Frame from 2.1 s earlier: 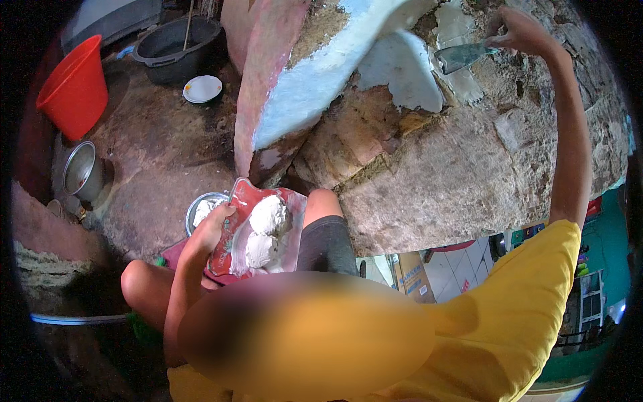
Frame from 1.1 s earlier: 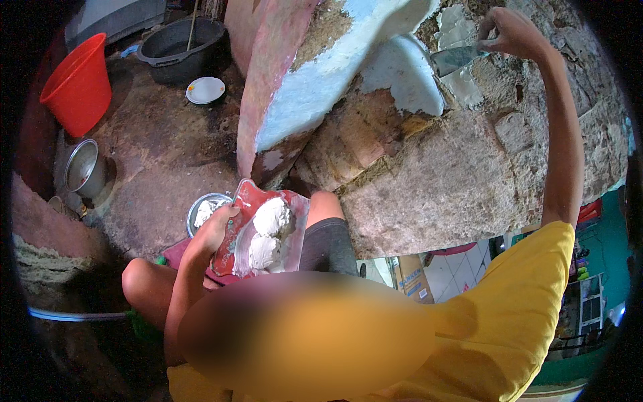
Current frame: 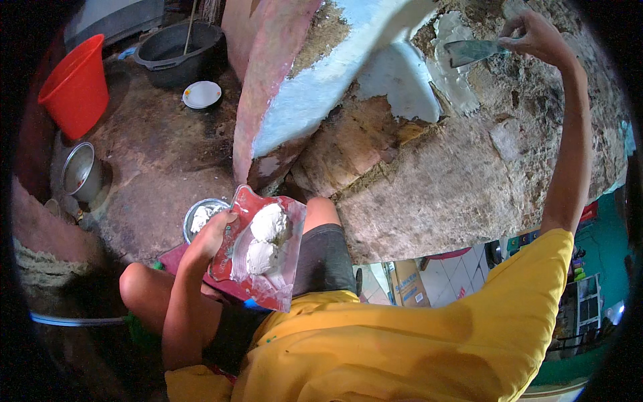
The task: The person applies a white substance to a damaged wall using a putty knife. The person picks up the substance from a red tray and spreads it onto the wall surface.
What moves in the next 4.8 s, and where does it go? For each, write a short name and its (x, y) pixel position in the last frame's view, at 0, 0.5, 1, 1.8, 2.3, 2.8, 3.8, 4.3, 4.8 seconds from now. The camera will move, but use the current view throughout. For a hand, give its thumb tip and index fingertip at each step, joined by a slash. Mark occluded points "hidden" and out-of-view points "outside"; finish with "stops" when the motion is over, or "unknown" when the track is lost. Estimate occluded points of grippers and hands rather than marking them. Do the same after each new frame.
putty knife with teal handle: (480, 49) (481, 42) (475, 60) (500, 58) (493, 48) (511, 53) (350, 190) (341, 206) (327, 220)
red tray with white putty: (259, 247) (259, 247) (262, 246) (260, 247) (259, 247) (264, 243) (250, 200) (231, 197) (262, 220)
left hand: (232, 213)/(246, 221) (232, 213)/(245, 219) (238, 210)/(250, 214) (233, 213)/(244, 218) (235, 213)/(245, 218) (234, 206)/(247, 209) (203, 177)/(220, 178) (189, 176)/(216, 180) (220, 185)/(238, 190)
right hand: (503, 42)/(507, 33) (504, 33)/(509, 25) (494, 47)/(502, 44) (519, 49)/(529, 42) (515, 40)/(525, 40) (538, 54)/(546, 55) (375, 205)/(375, 194) (362, 225)/(365, 210) (358, 223)/(352, 229)

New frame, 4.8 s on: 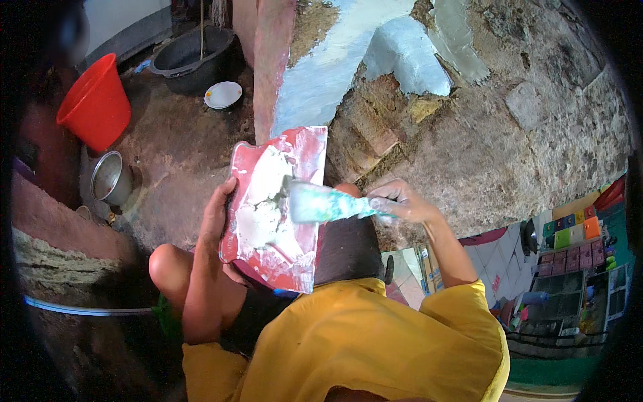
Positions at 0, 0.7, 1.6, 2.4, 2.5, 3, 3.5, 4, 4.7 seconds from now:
putty knife with teal handle: (340, 205) (499, 28) (471, 38) (468, 29) (471, 22) (474, 25) (467, 10) outside (483, 10)
red tray with white putty: (275, 208) (267, 196) (269, 202) stops
left hand: (231, 178)/(251, 181) (222, 172)/(239, 174) (227, 176)/(242, 178) (229, 174)/(245, 175) (229, 175)/(243, 176) (229, 175)/(244, 177) (229, 176)/(243, 175) (231, 177)/(247, 174) (233, 174)/(249, 172)
right hand: (371, 206)/(367, 213) (542, 36)/(531, 12) (491, 28)/outside (487, 21)/outside (489, 14)/outside (494, 17)/outside outside outside (499, 1)/outside

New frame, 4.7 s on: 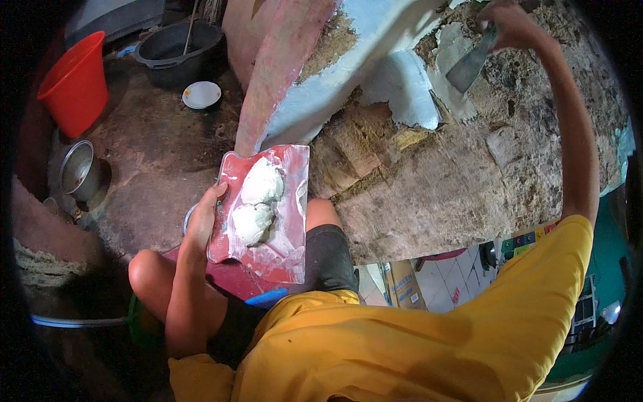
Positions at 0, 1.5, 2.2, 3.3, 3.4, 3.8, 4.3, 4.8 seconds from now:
putty knife with teal handle: (475, 58) (465, 92) (477, 99) (475, 93) (469, 96) (490, 81) (474, 83) (483, 69)
left hand: (224, 184)/(238, 183) (219, 186)/(232, 189) (220, 189)/(233, 192) (216, 190)/(228, 192) (217, 191)/(229, 193) (218, 190)/(232, 191) stops
right hand: (493, 53)/(486, 23) (485, 83)/(485, 53) (499, 92)/(506, 72) (498, 91)/(507, 72) (491, 91)/(498, 68) (515, 84)/(524, 59) (497, 77)/(501, 47) (498, 69)/(509, 45)

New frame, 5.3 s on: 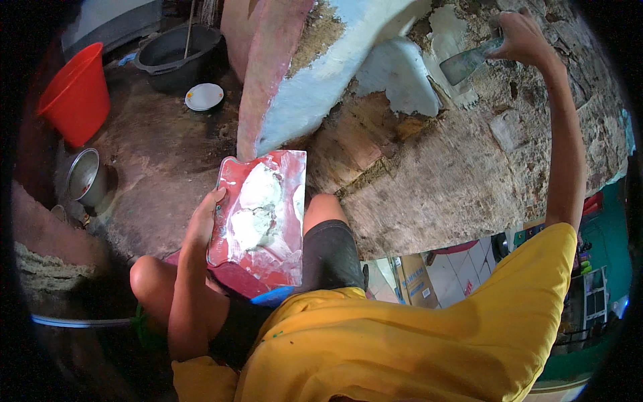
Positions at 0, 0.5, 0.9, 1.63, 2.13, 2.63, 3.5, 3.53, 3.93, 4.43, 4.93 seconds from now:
putty knife with teal handle: (472, 58) (487, 30) (462, 42) (460, 33) (467, 11) (462, 13) (456, 9) (459, 8) (465, 1) (467, 16) (492, 18)
right hand: (496, 53)/(495, 20) (506, 28)/(518, 11) (482, 32)/(477, 1) (481, 21)/outside (492, 4)/outside (482, 3)/outside (468, 4)/outside (470, 2)/outside outside (488, 8)/outside (512, 17)/outside

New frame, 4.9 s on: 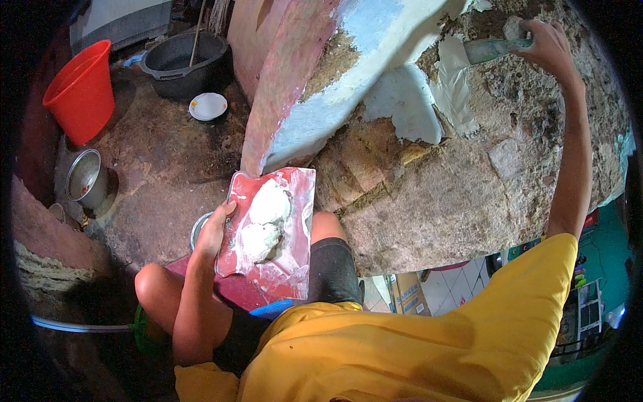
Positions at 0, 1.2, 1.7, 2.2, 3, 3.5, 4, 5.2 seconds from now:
putty knife with teal handle: (497, 48) (493, 82) (475, 86) (476, 76) (469, 94) (484, 81) (479, 72) (472, 71)
right hand: (517, 48)/(521, 19) (516, 82)/(527, 69) (496, 80)/(504, 61) (500, 73)/(507, 46) (491, 85)/(492, 57) (508, 76)/(512, 49) (500, 64)/(498, 33) (495, 67)/(497, 34)

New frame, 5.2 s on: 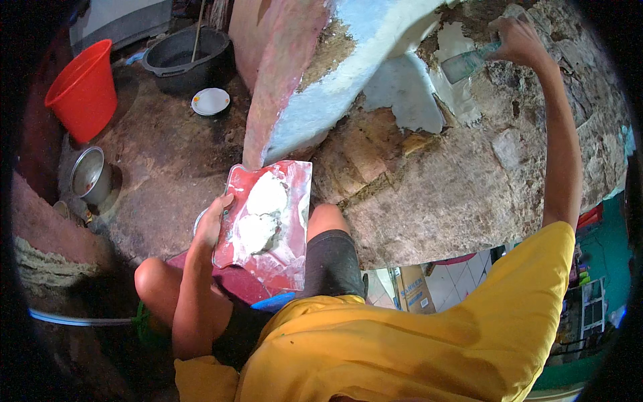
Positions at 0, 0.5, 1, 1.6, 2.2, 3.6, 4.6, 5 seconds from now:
putty knife with teal handle: (472, 60) (485, 60) (521, 82) (337, 207) (363, 223) (467, 132) (405, 119) (408, 122)
red tray with white putty: (264, 222) (265, 222) (263, 219) (267, 242) (259, 279) (238, 237) (235, 229) (235, 229)
left hand: (229, 195)/(242, 196) (228, 194)/(240, 196) (230, 191)/(245, 195) (220, 216)/(234, 215) (240, 234)/(246, 243) (208, 225)/(218, 228) stops
right hand: (495, 56)/(497, 23) (510, 55)/(516, 32) (543, 88)/(556, 66) (366, 217)/(368, 204) (384, 218)/(385, 199) (478, 174)/(476, 166) (393, 132)/(398, 125) (396, 132)/(400, 127)

